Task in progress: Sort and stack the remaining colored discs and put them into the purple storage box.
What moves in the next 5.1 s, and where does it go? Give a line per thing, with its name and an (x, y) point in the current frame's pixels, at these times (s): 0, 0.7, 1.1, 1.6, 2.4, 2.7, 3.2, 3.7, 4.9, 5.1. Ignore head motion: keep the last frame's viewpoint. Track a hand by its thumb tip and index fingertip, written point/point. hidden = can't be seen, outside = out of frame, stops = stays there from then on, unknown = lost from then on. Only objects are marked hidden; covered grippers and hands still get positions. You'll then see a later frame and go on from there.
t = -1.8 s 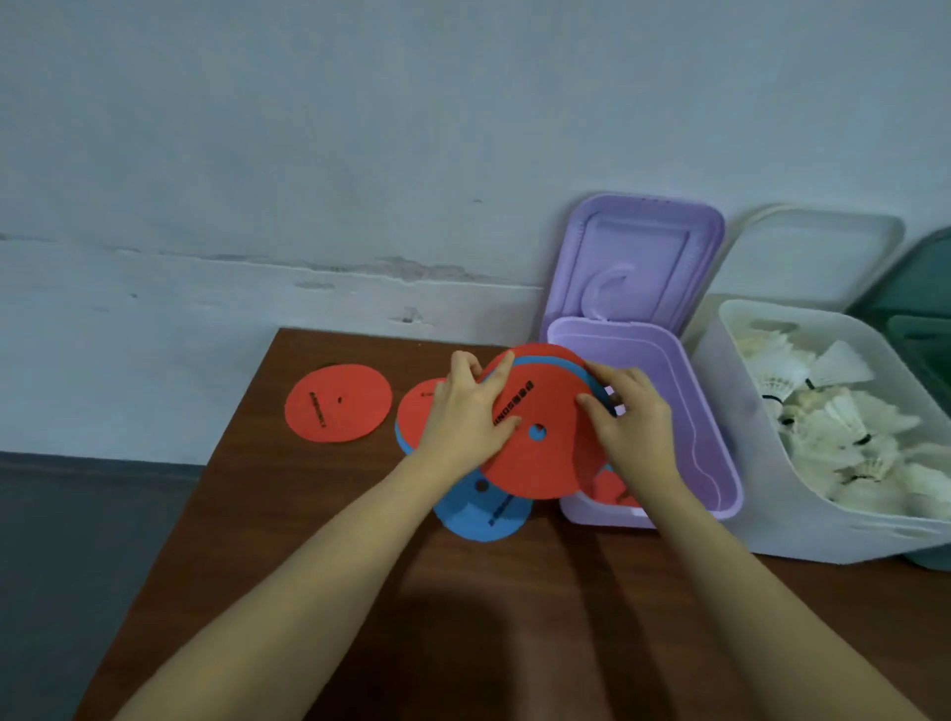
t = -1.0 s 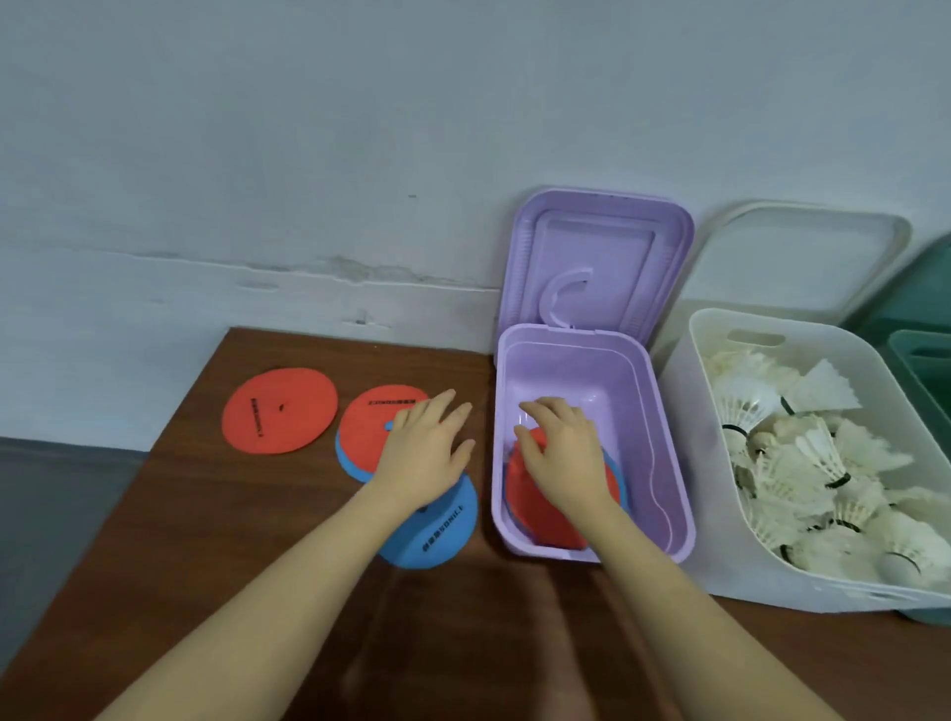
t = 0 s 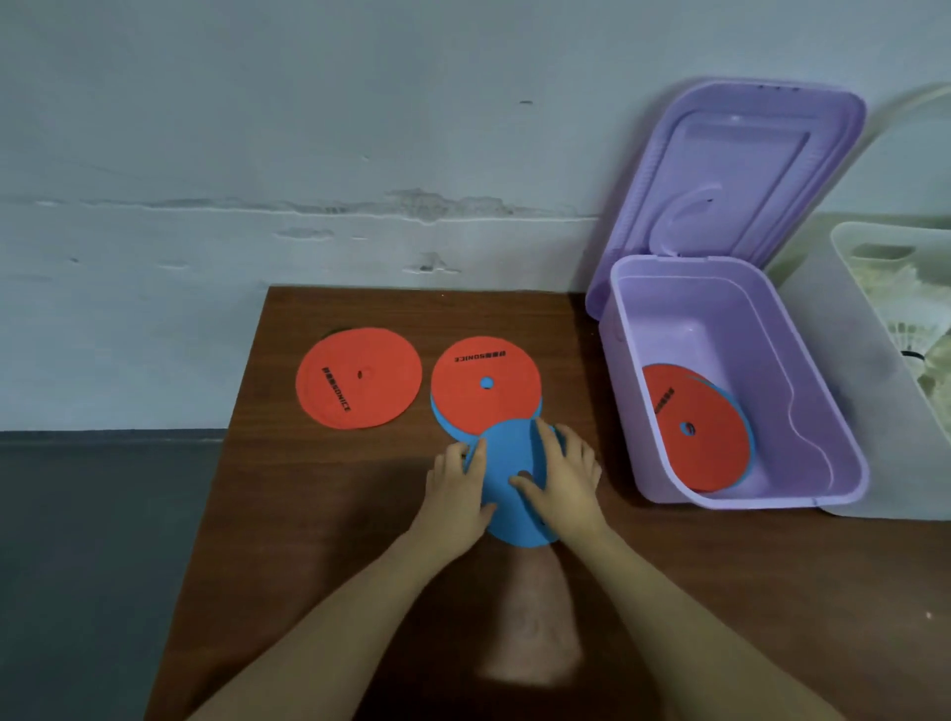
blue disc: (516, 482) (497, 393) (494, 399) (493, 436) (501, 466) (497, 462) (386, 386) (383, 399) (411, 506) (407, 507)
red disc: (360, 378) (360, 378) (360, 378) (360, 378) (360, 378) (360, 378) (360, 378) (343, 344) (387, 441) (386, 439)
left hand: (496, 496)/(482, 429) (454, 378)/(451, 332) (472, 399)/(452, 349) (472, 432)/(443, 377) (475, 466)/(452, 403) (471, 462)/(450, 390) (348, 382)/(318, 324) (342, 401)/(312, 366) (391, 499)/(347, 443) (394, 502)/(343, 431)
right hand: (518, 470)/(541, 417) (523, 345)/(517, 323) (520, 388)/(542, 360) (506, 427)/(527, 382) (516, 453)/(528, 413) (514, 443)/(516, 399) (396, 358)/(393, 318) (374, 379)/(400, 335) (430, 485)/(440, 452) (435, 489)/(438, 462)

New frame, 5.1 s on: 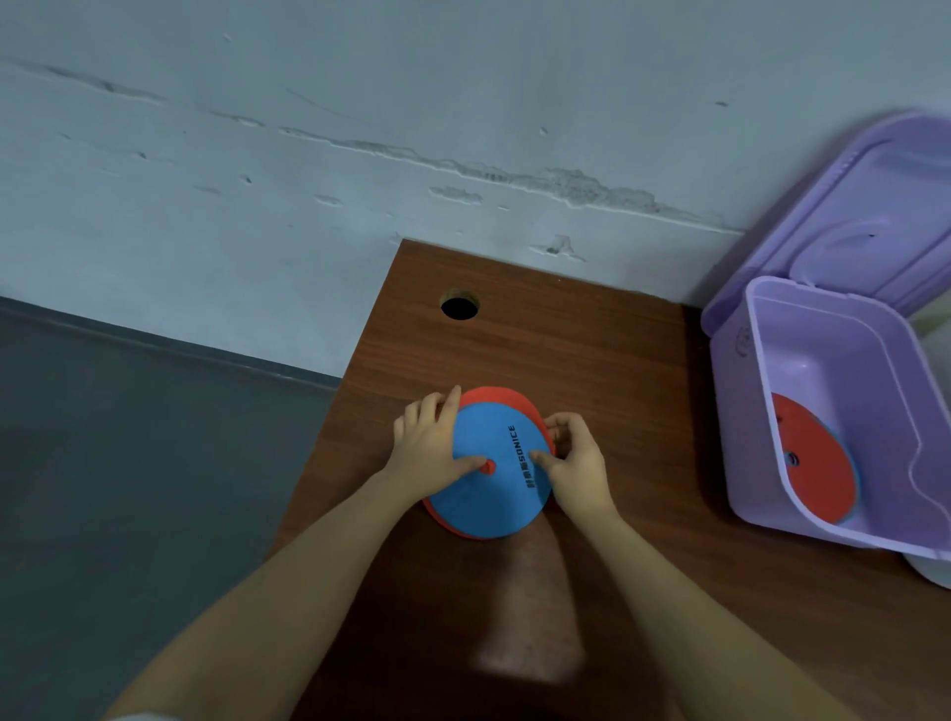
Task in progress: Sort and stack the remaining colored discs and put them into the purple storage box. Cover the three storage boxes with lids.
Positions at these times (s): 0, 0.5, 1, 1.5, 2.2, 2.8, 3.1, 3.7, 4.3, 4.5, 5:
blue disc: (489, 468) (500, 476) (640, 383) (825, 403) (815, 462) (815, 462) (815, 462) (815, 462) hidden hidden hidden
red disc: (495, 397) (511, 403) (681, 294) (890, 325) (842, 402) (842, 402) (842, 402) hidden hidden hidden hidden
purple lid with handle: (847, 220) (847, 220) (847, 220) (847, 220) (936, 216) (947, 210) outside outside (875, 407) (867, 404) (830, 396)
left hand: (495, 455)/(457, 380) (507, 460)/(483, 384) (658, 373)/(633, 284) (887, 400)/(854, 314) (912, 230)/(894, 158) outside/(924, 98) outside outside/(925, 372) (847, 526)/(840, 468) (832, 533)/(831, 466) (809, 525)/(802, 455)
right hand: (534, 453)/(544, 428) (550, 461)/(557, 430) (732, 372)/(750, 324) (950, 390)/(948, 358) outside outside outside outside (945, 540)/(941, 502) (923, 541)/(933, 499) (876, 535)/(887, 497)

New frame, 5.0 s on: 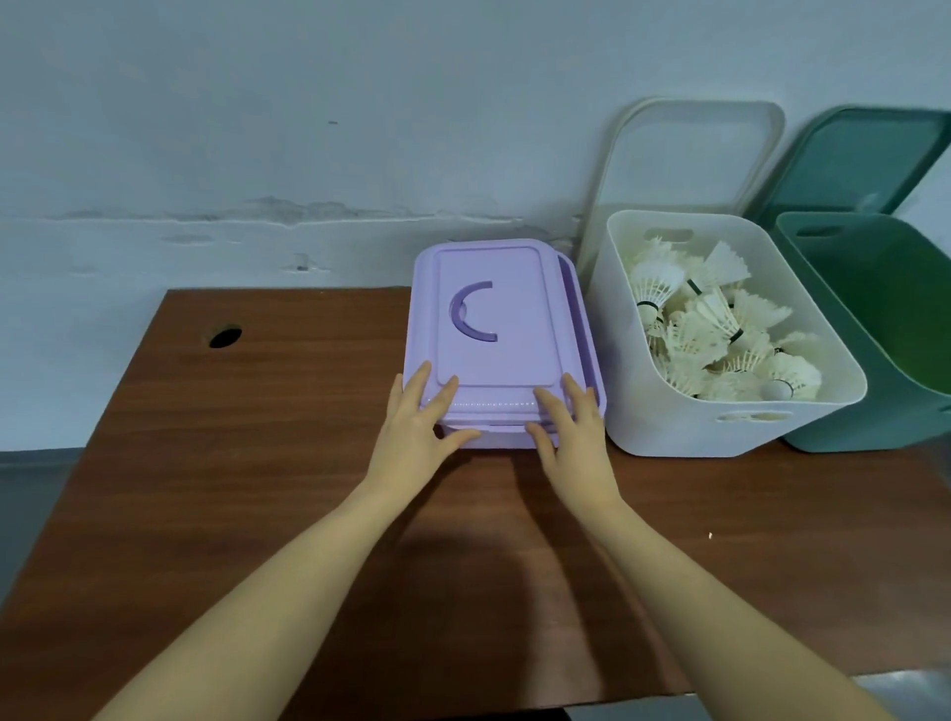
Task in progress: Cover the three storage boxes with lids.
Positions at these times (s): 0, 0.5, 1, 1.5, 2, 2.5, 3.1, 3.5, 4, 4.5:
purple lid with handle: (490, 327) (510, 332) (510, 332) (499, 329) stops
white lid: (691, 161) (691, 161) (691, 161) (691, 161) (691, 161) (700, 155) (748, 132) (825, 158) (775, 283) (754, 308)
left hand: (471, 431)/(456, 377) (483, 431)/(472, 397) (483, 431)/(465, 390) (507, 349)/(485, 325) (700, 185)/(661, 158) (700, 144)/(659, 91) (735, 117)/(703, 67) (825, 128)/(760, 90) (742, 358)/(716, 329) (716, 417)/(691, 387)
right hand: (533, 425)/(538, 393) (556, 425)/(562, 400) (560, 429)/(564, 404) (588, 353)/(586, 326) (764, 185)/(757, 152) (750, 162)/(782, 103) (811, 113)/(856, 48) (907, 152)/(915, 104) (858, 351)/(844, 313) (821, 404)/(805, 373)

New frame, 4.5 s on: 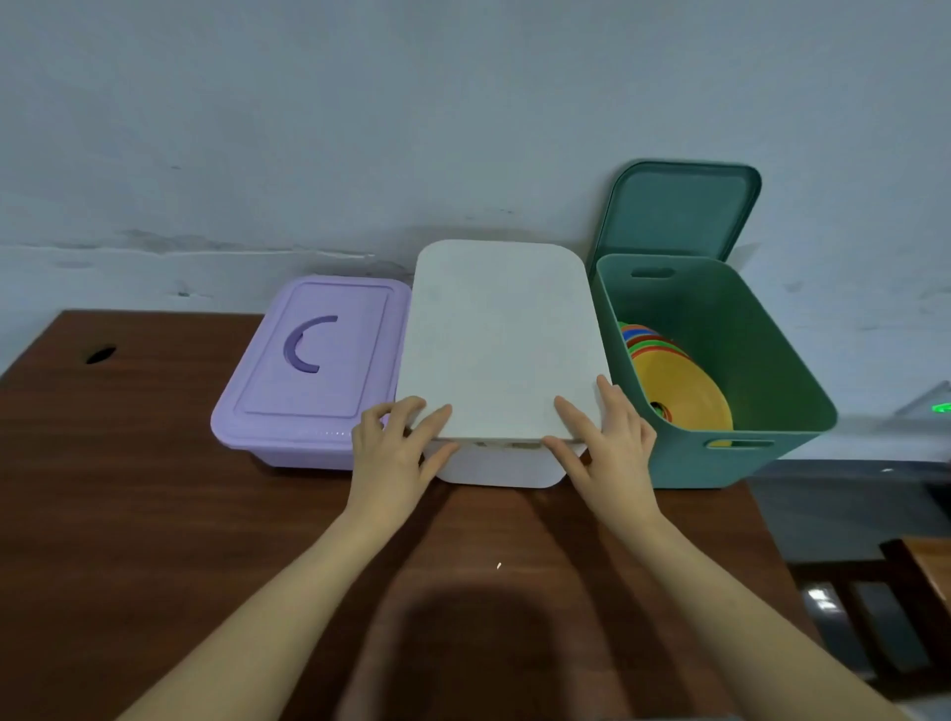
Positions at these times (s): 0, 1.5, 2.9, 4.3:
green lid: (678, 211) (678, 211) (678, 210) (724, 310)
left hand: (451, 440)/(442, 412) (472, 323)/(449, 288) (663, 205)/(635, 157) (721, 366)/(685, 356)
right hand: (549, 432)/(557, 403) (528, 329)/(536, 298) (719, 216)/(758, 167) (820, 365)/(808, 340)

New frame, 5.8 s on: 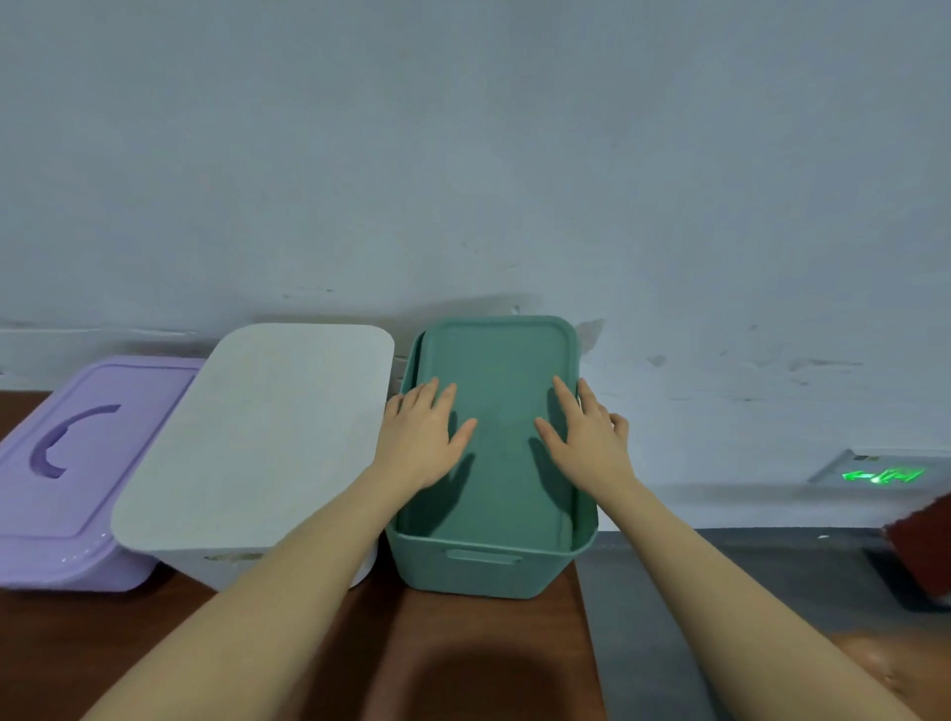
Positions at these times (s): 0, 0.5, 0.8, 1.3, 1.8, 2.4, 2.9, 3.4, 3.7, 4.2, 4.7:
green lid: (495, 431) (496, 446) (502, 426) (509, 362) (505, 386) (502, 464) (504, 453) (501, 451) (498, 434) (499, 433) (497, 426)
left hand: (470, 415)/(449, 375) (475, 355)/(445, 317) (483, 335)/(446, 299) (487, 256)/(449, 216) (482, 251)/(436, 207) (470, 364)/(446, 332) (473, 375)/(447, 345) (461, 452)/(428, 406) (462, 434)/(431, 392) (468, 438)/(438, 395) (475, 422)/(444, 395)
right hand: (543, 416)/(562, 374) (564, 358)/(571, 326) (574, 341)/(574, 310) (591, 278)/(612, 232) (574, 265)/(595, 224) (543, 371)/(541, 338) (551, 374)/(553, 349) (550, 446)/(572, 410) (551, 434)/(567, 398) (541, 444)/(556, 406) (564, 426)/(567, 399)

